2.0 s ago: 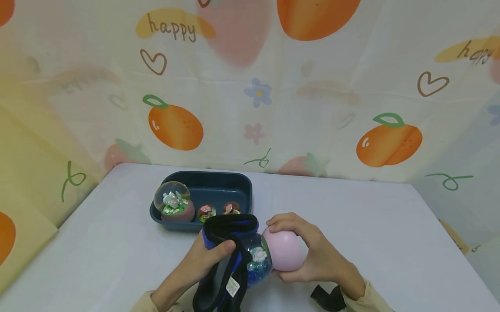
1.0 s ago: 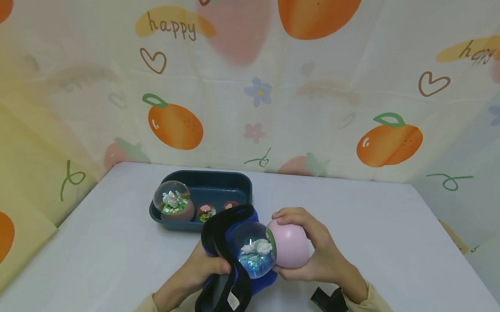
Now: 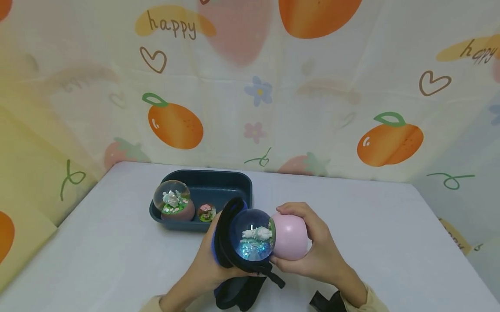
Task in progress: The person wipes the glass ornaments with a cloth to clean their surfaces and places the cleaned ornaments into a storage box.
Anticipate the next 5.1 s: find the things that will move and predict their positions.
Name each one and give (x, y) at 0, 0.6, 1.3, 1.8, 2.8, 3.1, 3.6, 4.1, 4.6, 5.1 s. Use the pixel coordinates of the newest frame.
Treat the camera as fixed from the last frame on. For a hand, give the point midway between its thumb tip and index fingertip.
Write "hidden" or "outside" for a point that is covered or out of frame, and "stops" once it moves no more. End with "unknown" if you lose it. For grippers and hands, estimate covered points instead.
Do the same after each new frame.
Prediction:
large snow globe with pink base: (271, 236) (274, 246) (275, 259) (277, 250) (276, 234) (276, 233) (277, 234) (274, 227) (276, 226) (286, 224)
blue cloth with black trim: (231, 258) (230, 262) (228, 272) (231, 272) (239, 262) (241, 263) (246, 266) (247, 263) (248, 264) (241, 254)
left hand: (243, 233) (238, 241) (241, 253) (243, 250) (250, 236) (252, 238) (255, 243) (252, 241) (252, 241) (246, 233)
right hand: (271, 233) (271, 243) (275, 255) (278, 245) (278, 229) (279, 227) (277, 226) (272, 220) (268, 224) (275, 223)

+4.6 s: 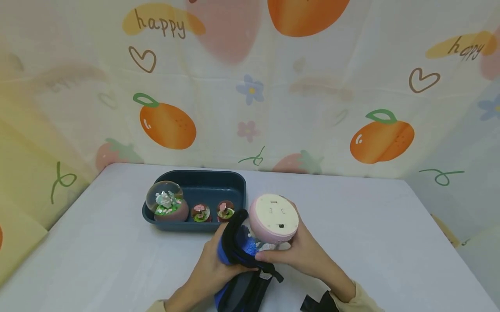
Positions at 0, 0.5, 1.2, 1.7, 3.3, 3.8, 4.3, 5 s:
large snow globe with pink base: (269, 225) (279, 222) (273, 225) (266, 241) (266, 244) (266, 242) (264, 239) (264, 235)
blue cloth with black trim: (241, 263) (234, 254) (227, 247) (231, 263) (228, 259) (223, 255) (226, 251) (228, 257)
left hand: (246, 241) (239, 232) (232, 227) (242, 238) (236, 236) (229, 228) (232, 226) (232, 222)
right hand: (261, 223) (268, 222) (269, 223) (259, 234) (258, 238) (260, 234) (261, 231) (261, 229)

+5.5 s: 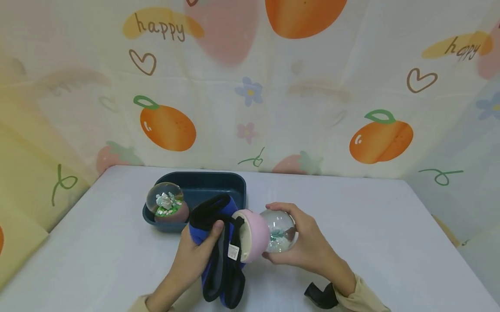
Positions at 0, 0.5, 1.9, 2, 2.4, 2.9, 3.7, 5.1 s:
large snow globe with pink base: (265, 234) (268, 228) (262, 236) (265, 237) (263, 244) (268, 252) (264, 249) (260, 262)
blue cloth with black trim: (220, 250) (216, 236) (236, 254) (234, 257) (231, 264) (223, 261) (225, 264) (222, 273)
left hand: (218, 217) (207, 218) (239, 230) (235, 228) (238, 233) (229, 226) (238, 235) (238, 251)
right hand: (262, 231) (265, 226) (259, 236) (259, 238) (254, 247) (257, 253) (259, 251) (257, 257)

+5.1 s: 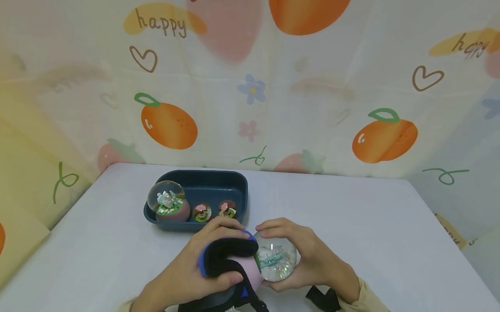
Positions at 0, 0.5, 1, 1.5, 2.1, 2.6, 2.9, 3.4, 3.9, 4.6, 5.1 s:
large snow globe with pink base: (262, 263) (261, 258) (266, 247) (265, 243) (266, 236) (266, 240) (265, 241) (271, 225) (284, 207) (274, 215) (277, 211)
blue cloth with black trim: (223, 274) (220, 267) (217, 260) (216, 256) hidden hidden hidden (230, 266) (242, 266) (242, 272) (243, 274)
right hand: (259, 257) (261, 253) (268, 241) (260, 238) (267, 235) (265, 239) (262, 240) (275, 223) (285, 208) (276, 216) (279, 211)

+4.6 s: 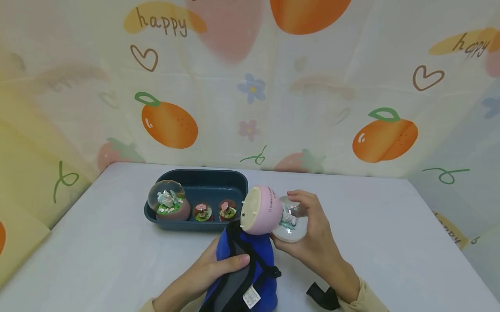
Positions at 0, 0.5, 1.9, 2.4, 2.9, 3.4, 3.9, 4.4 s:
large snow globe with pink base: (274, 214) (277, 210) (255, 175) (234, 177) (228, 183) stops
left hand: (246, 247) (254, 251) (248, 266) (247, 264) (247, 264) (246, 263) (247, 260) (247, 249)
right hand: (276, 216) (279, 211) (254, 172) (234, 171) (224, 180) (220, 182) (237, 185) (264, 198)

